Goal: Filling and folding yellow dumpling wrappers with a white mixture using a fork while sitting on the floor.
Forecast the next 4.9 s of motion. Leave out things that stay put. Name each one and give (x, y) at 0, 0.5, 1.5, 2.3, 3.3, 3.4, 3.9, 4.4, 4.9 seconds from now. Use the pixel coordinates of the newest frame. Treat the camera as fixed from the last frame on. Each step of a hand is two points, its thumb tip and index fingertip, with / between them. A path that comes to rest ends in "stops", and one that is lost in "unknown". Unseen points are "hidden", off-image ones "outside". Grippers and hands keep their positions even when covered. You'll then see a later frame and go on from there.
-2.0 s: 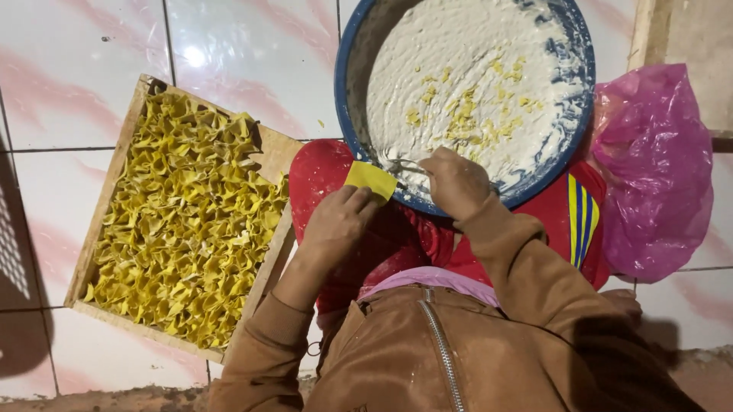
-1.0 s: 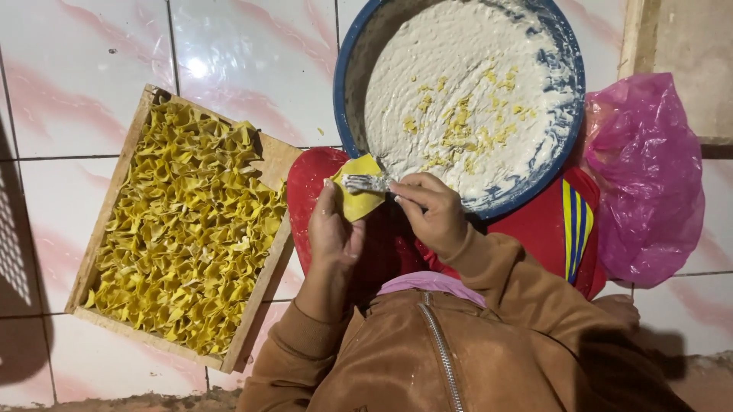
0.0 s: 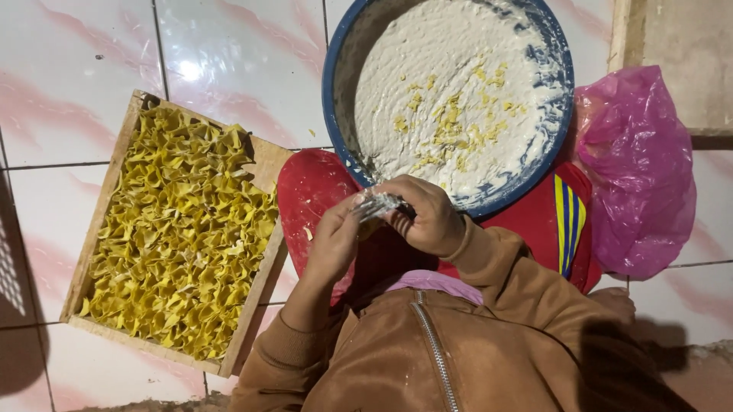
metal fork: (380, 205) (384, 203) (395, 187) (402, 174) (438, 181) (433, 170) (430, 180) (412, 191) (422, 160)
yellow dumpling wrapper: (370, 223) (369, 216) (381, 208) (246, 190) hidden hidden hidden hidden hidden
left hand: (361, 202)/(379, 194) (359, 214)/(365, 198) (378, 218)/(375, 201) (253, 190)/(243, 190) (339, 223)/(339, 211) (354, 216)/(354, 207) (360, 164)/(347, 128) (356, 166)/(346, 135) (355, 162)/(346, 143)
right hand: (379, 203)/(372, 189) (386, 201)/(380, 200) (382, 218)/(389, 202) (396, 192)/(394, 184) (459, 187)/(449, 182) (450, 178)/(444, 173) (447, 195)/(444, 195) (430, 196)/(427, 199) (429, 178)/(425, 170)

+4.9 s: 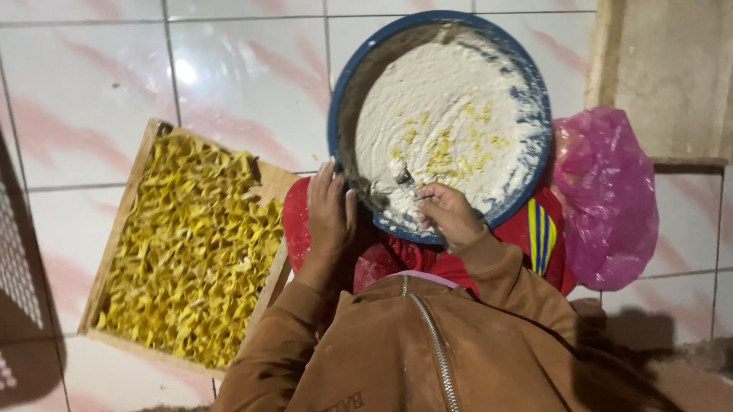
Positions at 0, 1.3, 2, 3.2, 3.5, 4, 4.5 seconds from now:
metal fork: (413, 188) (459, 175) (471, 176) (450, 165) (438, 168) (346, 181) (358, 192)
stack of yellow wrappers: hidden hidden hidden hidden (588, 240) (356, 211) (318, 219)
pink plastic bag: (606, 197) (591, 164) (564, 178) (577, 197) (595, 213) stops
left hand: (353, 191)/(346, 175) (462, 219)/(464, 223) (472, 212)/(470, 220) (452, 202)/(452, 214) (441, 203)/(435, 225) (348, 223)/(354, 232) (358, 248)/(360, 246)
right hand: (419, 204)/(416, 196) (601, 176)/(619, 174) (590, 197)/(586, 202) (574, 225)/(582, 224) (567, 246)/(583, 229) (362, 224)/(361, 211) (350, 207)/(344, 209)

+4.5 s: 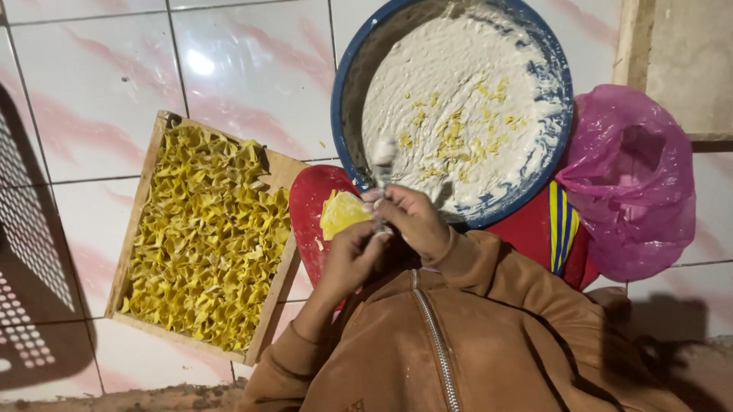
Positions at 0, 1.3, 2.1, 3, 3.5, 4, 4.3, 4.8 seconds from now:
metal fork: (383, 183) (380, 208) (368, 218) (356, 205) (341, 216) (368, 189) (367, 194) (372, 205)
stack of yellow wrappers: (345, 214) (344, 224) (352, 233) (322, 213) stops
yellow dumpling wrapper: hidden (334, 218) (339, 219) (286, 230) (320, 242) (341, 237) (346, 229) (350, 226)
left hand: (387, 239)/(389, 237) (306, 226)/(316, 220) (301, 221)/(325, 212) (250, 230)/(274, 217) (294, 239)/(306, 245) (313, 229)/(326, 244) (316, 231)/(332, 225) (324, 222)/(338, 239)
right hand: (376, 199)/(370, 202) (395, 217)/(388, 223) (390, 218)/(377, 210) (362, 214)/(357, 205) (351, 230)/(341, 210) (365, 197)/(366, 201) (361, 208)/(358, 209) (362, 213)/(363, 216)

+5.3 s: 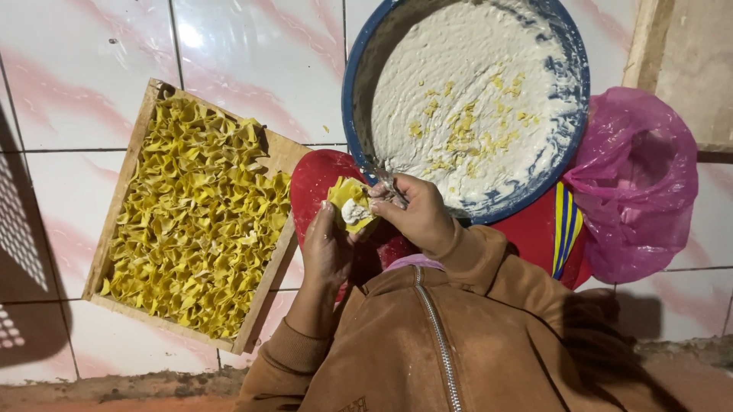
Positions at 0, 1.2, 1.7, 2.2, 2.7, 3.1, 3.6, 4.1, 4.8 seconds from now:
metal fork: (388, 183) (417, 196) (407, 222) (409, 211) (403, 215) (404, 218) (394, 210) (408, 203) (435, 196)
yellow dumpling wrapper: (355, 212) (370, 202) (375, 214) (375, 213) (374, 216) (374, 217) (374, 226) (325, 233) hidden
left hand: (330, 207)/(343, 205) (369, 233)/(347, 197) (365, 217)/(361, 207) (365, 217)/(363, 210) (369, 221)/(363, 214) (370, 224)/(364, 217) (372, 237)/(376, 219) (325, 233)/(325, 227) (274, 181)/(274, 179)
right hand: (371, 202)/(373, 197) (393, 201)/(399, 193) (380, 215)/(383, 207) (383, 218)/(384, 199) (384, 215)/(387, 198) (386, 220)/(393, 205) (386, 220)/(393, 202) (395, 206)/(397, 196) (425, 199)/(429, 192)

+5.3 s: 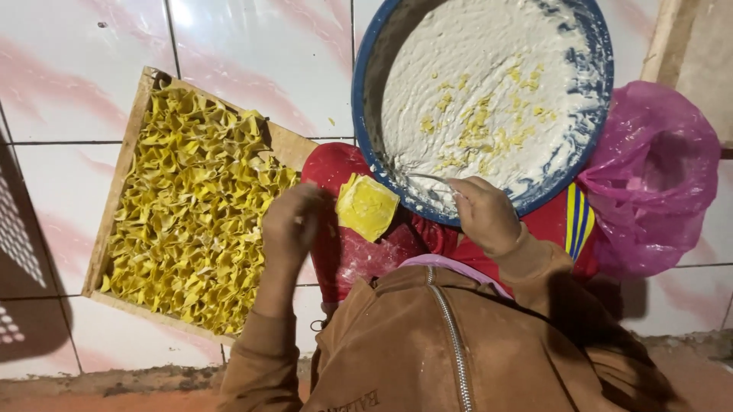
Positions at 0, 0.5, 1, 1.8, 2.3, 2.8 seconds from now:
metal fork: (433, 179) (434, 189) (388, 199) (402, 200) (390, 197) (401, 197)
stack of yellow wrappers: (368, 206) (372, 203) (364, 205) (368, 206) (356, 192) (356, 192)
yellow dumpling wrapper: hidden hidden hidden (308, 199) (370, 210) (385, 210)
left hand: (320, 198)/(327, 199) (371, 221)/(369, 215) (363, 217)/(363, 221) (287, 202)/(288, 192) (355, 215)/(369, 208) (377, 214)/(371, 192)
right hand: (458, 193)/(448, 181) (447, 204)/(441, 194) (376, 218)/(386, 199) (399, 214)/(398, 198) (362, 220)/(369, 210) (394, 218)/(387, 207)

